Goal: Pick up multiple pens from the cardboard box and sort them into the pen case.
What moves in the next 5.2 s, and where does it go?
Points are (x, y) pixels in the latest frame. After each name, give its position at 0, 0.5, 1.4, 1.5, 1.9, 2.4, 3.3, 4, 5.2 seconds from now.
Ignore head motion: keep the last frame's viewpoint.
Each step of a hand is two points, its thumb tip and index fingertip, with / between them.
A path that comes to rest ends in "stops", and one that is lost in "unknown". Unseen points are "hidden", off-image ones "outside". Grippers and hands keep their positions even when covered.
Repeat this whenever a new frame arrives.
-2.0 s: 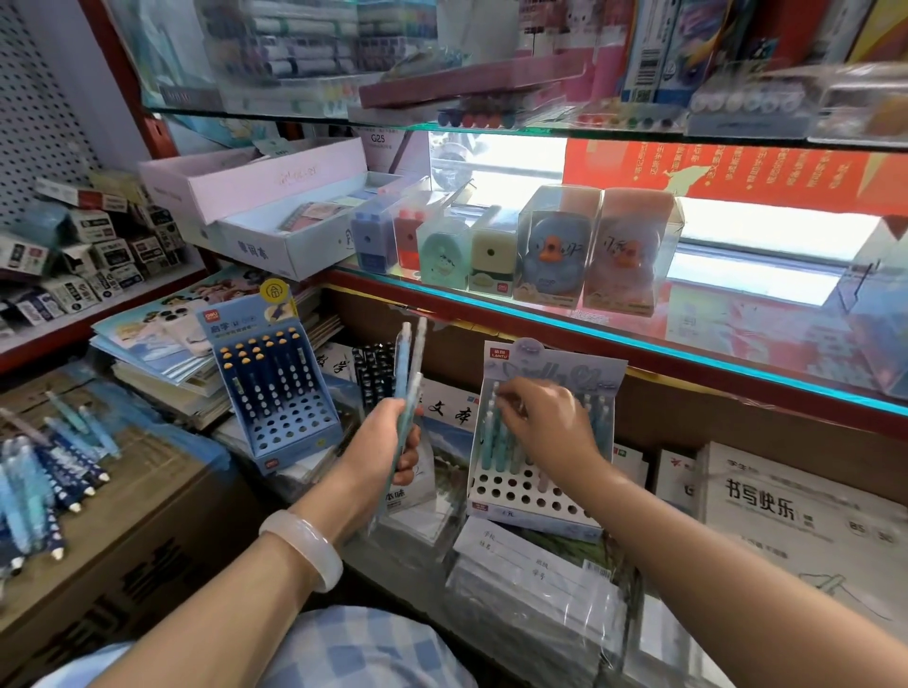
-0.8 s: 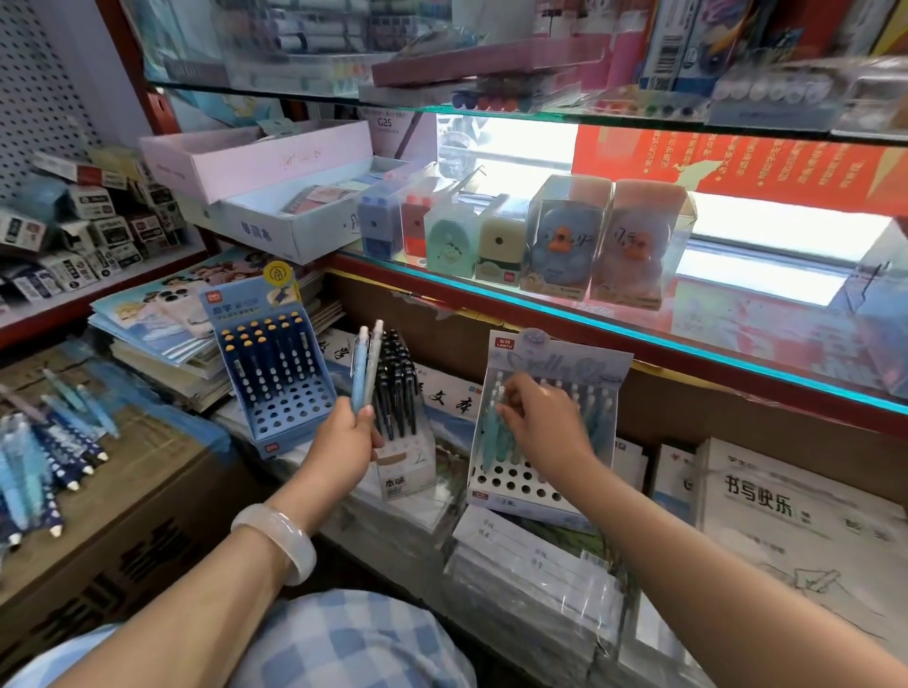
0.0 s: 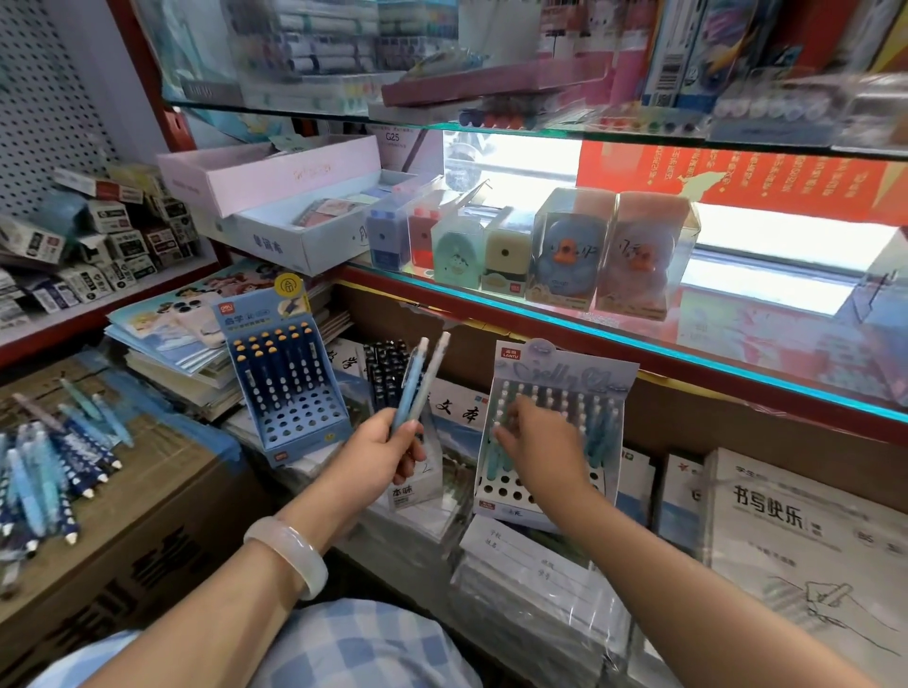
white pen: (428, 379) (497, 386) (552, 429) (552, 433) (546, 446) stops
light blue pen: (410, 386) (473, 397) (475, 388) (474, 389) (476, 389) (482, 394) (642, 414) (611, 440) (595, 442)
left hand: (412, 419)/(424, 430) (467, 428)/(479, 435) (466, 419)/(482, 424) (465, 420)/(481, 423) (466, 418)/(483, 423) (472, 424)/(492, 428) (497, 455)/(494, 409) (480, 468)/(480, 425) (435, 455)/(438, 414)
right hand: (493, 421)/(503, 415) (509, 374)/(501, 373) (554, 408)/(555, 396) (556, 407)/(557, 395) (552, 420)/(547, 412) (553, 421)/(543, 408) (658, 370)/(659, 373) (607, 407)/(607, 405) (604, 419)/(591, 417)

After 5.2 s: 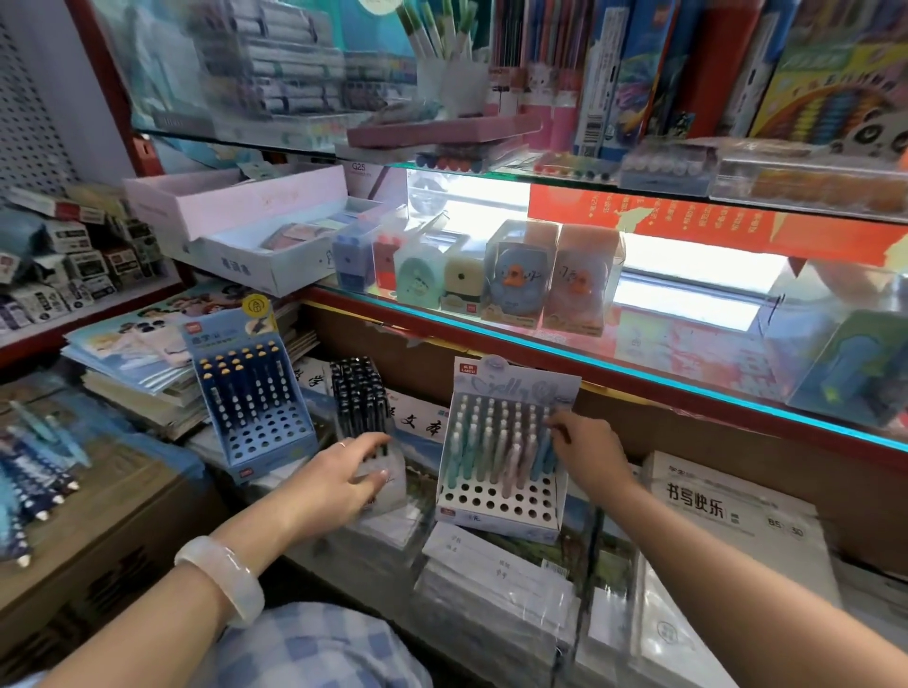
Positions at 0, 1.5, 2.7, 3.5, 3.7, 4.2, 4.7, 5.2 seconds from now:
navy dotted pencil: hidden hidden hidden outside (33, 473) (258, 390) (265, 374) (270, 390)
navy dotted pencil: hidden hidden hidden hidden hidden (89, 408) (124, 395) (146, 387)
black gel pen: hidden hidden hidden hidden hidden hidden (176, 447) (196, 442)
white pen: hidden hidden outside outside outside outside (50, 370) (75, 361)
pale pink pen: hidden hidden hidden hidden hidden hidden (172, 459) (191, 454)
navy dotted pencil: hidden hidden hidden hidden hidden (113, 441) (126, 418) (145, 410)
left hand: (395, 461)/(399, 424) outside outside outside outside (82, 394)/(86, 396) (126, 381)/(120, 385) (149, 374)/(146, 374)
right hand: (551, 426)/(540, 424) outside (26, 430)/(17, 410) outside outside (254, 399)/(254, 406) (261, 376)/(261, 374) (271, 400)/(269, 398)

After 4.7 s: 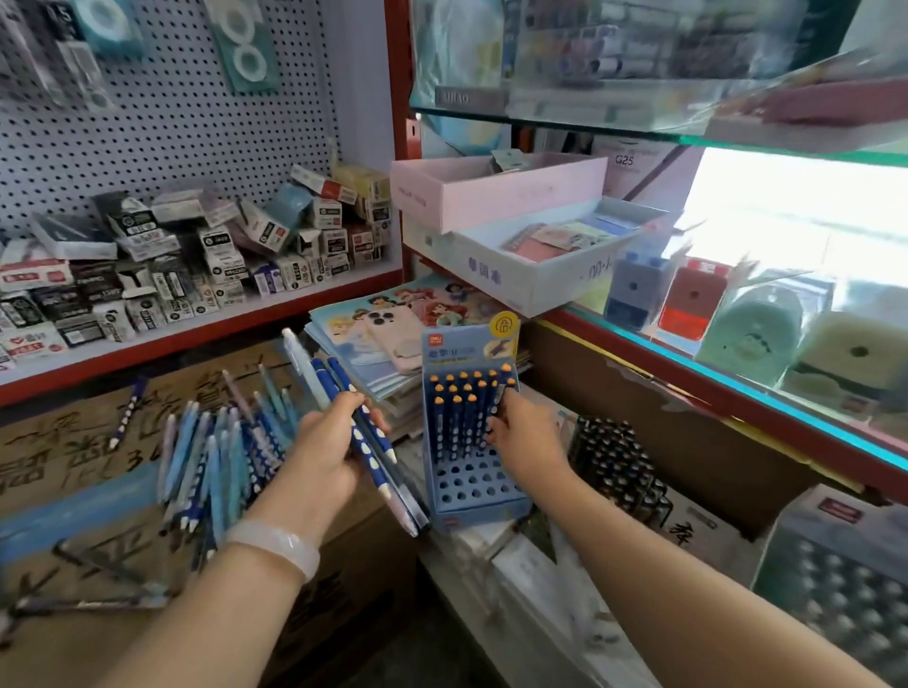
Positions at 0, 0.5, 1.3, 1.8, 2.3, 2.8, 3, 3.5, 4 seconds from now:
navy dotted pencil: (363, 411) (385, 406) (428, 423) (507, 392) (505, 405) (496, 419) (501, 424) hidden hidden
black gel pen: (402, 489) (423, 491) (435, 531) (429, 525) (429, 524) (427, 523) (428, 522) (469, 516) (565, 539)
white pen: (306, 369) (329, 363) (403, 379) (375, 387) (375, 383) (375, 384) (376, 384) (390, 382) (431, 382)
pale pink pen: (396, 504) (417, 506) (418, 554) (414, 547) (414, 541) (415, 546) (417, 545) (455, 541) (515, 552)
navy dotted pencil: (360, 440) (379, 435) (412, 477) (400, 473) (399, 466) (398, 466) (400, 466) (425, 469) (480, 468)
left hand: (366, 393)/(364, 401) (388, 389)/(389, 394) (437, 422)/(445, 414) (416, 421)/(414, 424) (417, 414)/(413, 413) (417, 414)/(415, 412) (419, 416)/(417, 414) (437, 406)/(436, 417) (484, 405)/(483, 419)
right hand: (492, 413)/(489, 408) (487, 437)/(483, 431) (421, 399)/(425, 421) (505, 380)/(506, 383) (507, 396)/(504, 386) (487, 407)/(495, 414) (495, 414)/(499, 420) (440, 457)/(448, 478) (551, 523)/(557, 526)

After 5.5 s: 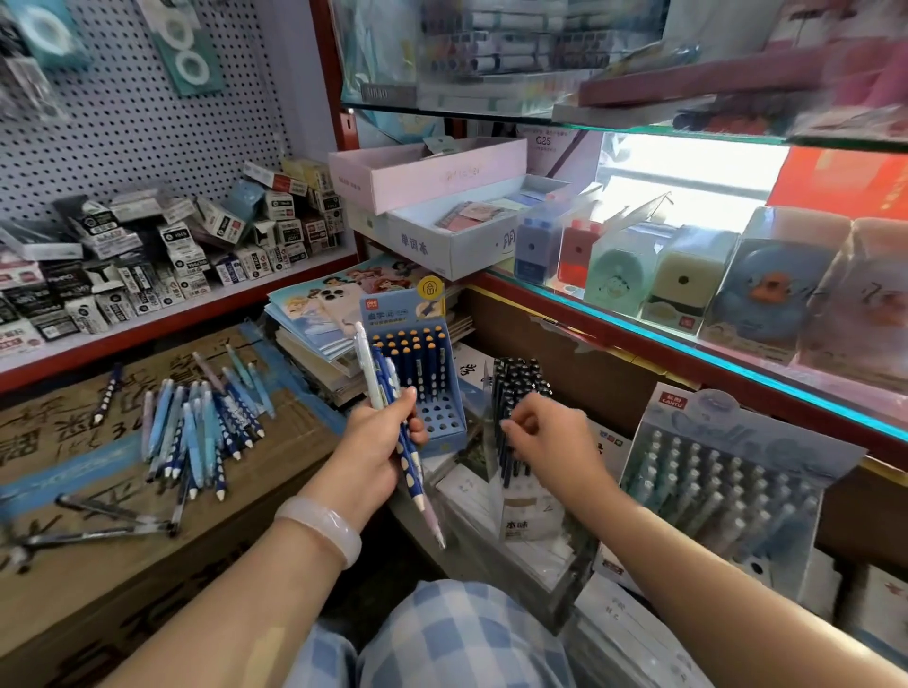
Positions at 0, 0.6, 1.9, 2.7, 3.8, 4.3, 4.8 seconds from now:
translucent grey pen: hidden (421, 399) (703, 504) (685, 518) (679, 524) stops
light blue pen: (393, 386) (393, 360) (622, 373) (614, 378) (736, 422) (861, 530) (838, 545)
white pen: (369, 369) (366, 367) (566, 366) (558, 377) (533, 388) (619, 396) (627, 406)
pale pink pen: (428, 518) (400, 531) (558, 579) (552, 581) (528, 588) (617, 603) (612, 609)
navy dotted pencil: hidden hidden (585, 387) (578, 394) (552, 411) (644, 427) (652, 436)
navy dotted pencil: (403, 447) (389, 450) (566, 485) (561, 484) (540, 490) (626, 505) (623, 514)
left hand: (416, 388)/(412, 397) (413, 397)/(427, 393) (604, 419)/(618, 412) (599, 426)/(611, 423) (569, 424)/(575, 436) (641, 445)/(659, 463) (646, 454)/(664, 471)
right hand: (503, 418)/(509, 422) (422, 369)/(412, 391) (712, 485)/(712, 473) (699, 492)/(692, 487) (738, 371)/(753, 349) (847, 476)/(848, 434) (838, 503)/(825, 469)

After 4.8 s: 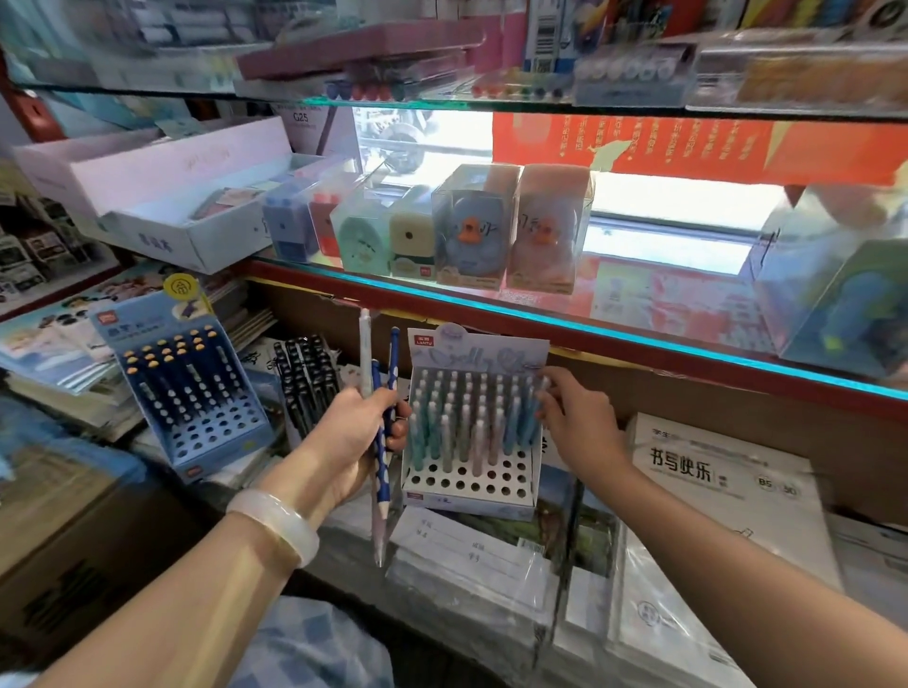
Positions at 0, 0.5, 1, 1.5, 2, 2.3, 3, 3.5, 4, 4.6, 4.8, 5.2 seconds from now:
light blue pen: (531, 416) (526, 428) (518, 432) (518, 432) (518, 432) hidden hidden hidden hidden hidden hidden hidden
white pen: (366, 355) (369, 354) (396, 360) (406, 365) (462, 322) (450, 395) (464, 425) (458, 437) (457, 441) hidden hidden hidden
pale pink pen: (379, 529) (377, 529) (350, 545) (333, 547) (317, 548) (325, 523) (337, 525) (336, 524) (335, 519) (370, 480) (377, 467) (516, 391)
navy dotted pencil: (393, 374) (393, 375) (415, 375) (411, 386) (370, 383) (330, 364) (334, 373) (336, 380) (338, 377) (336, 376) (310, 376) (302, 369)
navy dotted pencil: (380, 447) (381, 447) (374, 475) (370, 491) (340, 473) (321, 444) (322, 454) (320, 457) (322, 455) (337, 432) (320, 428) (318, 432)
left hand: (395, 391)/(403, 400) (398, 394)/(405, 402) (409, 409)/(412, 400) (419, 405)/(425, 388) (371, 415)/(377, 409) (333, 385)/(338, 384) (341, 395)/(348, 389) (341, 400)/(350, 393) (342, 398)/(354, 389) (341, 369)/(365, 374) (308, 364)/(322, 368) (312, 363)/(319, 372)
right hand: (538, 385)/(532, 363) (527, 411)/(533, 408) (485, 368)/(496, 363) (408, 333)/(408, 351) (491, 280)/(487, 290) (465, 354)/(469, 360) (472, 401)/(470, 401) (461, 403)/(466, 406) (459, 413)/(462, 412) (336, 450)/(347, 435) (355, 461)/(356, 440) (507, 400)/(504, 399)

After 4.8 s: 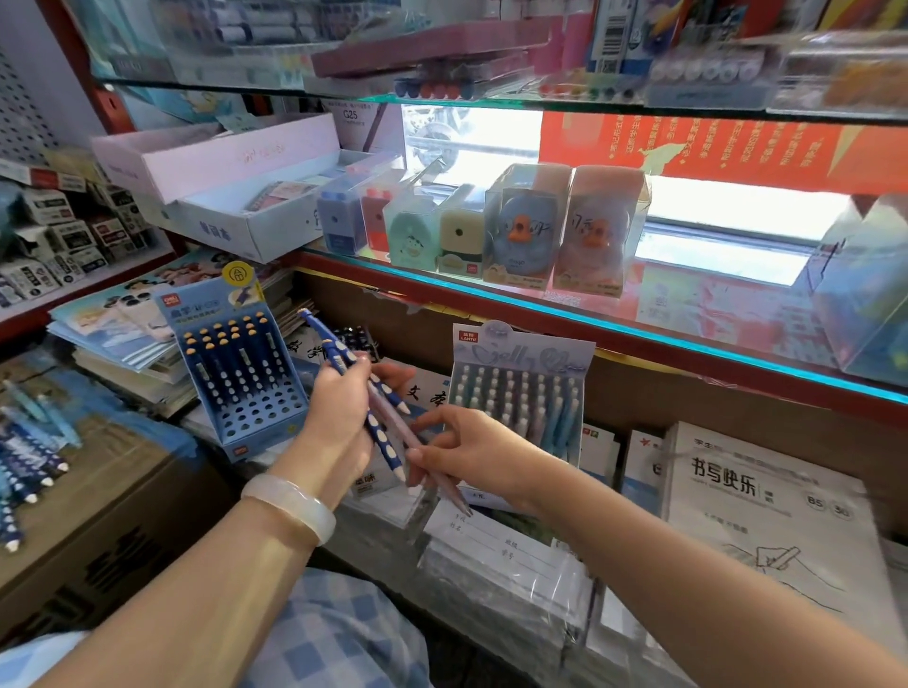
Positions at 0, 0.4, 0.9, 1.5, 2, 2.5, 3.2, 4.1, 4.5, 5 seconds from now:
pale pink pen: (423, 457) (561, 392) (541, 442) (529, 451) hidden hidden hidden hidden hidden hidden
navy dotted pencil: (362, 365) (355, 357) (373, 359) (392, 368) (338, 359) (270, 326) (279, 353) hidden hidden hidden
navy dotted pencil: (369, 416) (367, 419) (376, 423) (372, 435) (293, 443) (149, 426) (151, 412) (156, 408) (200, 352) (208, 379)
left hand: (360, 354)/(374, 358) (364, 353)/(371, 361) (383, 362)/(393, 367) (393, 378)/(402, 378) (328, 382)/(339, 380) (143, 362)/(154, 376) (144, 374)/(156, 377) (159, 376)/(161, 343) (90, 411)/(79, 387) (63, 448)/(54, 425)
right hand: (404, 450)/(404, 430) (551, 400)/(548, 399) (539, 449)/(534, 451) (522, 437)/(532, 458) (328, 350)/(331, 366) (267, 313)/(269, 324) (275, 349)/(287, 356) (143, 371)/(144, 384) (198, 335)/(205, 344) (202, 374)/(215, 378)

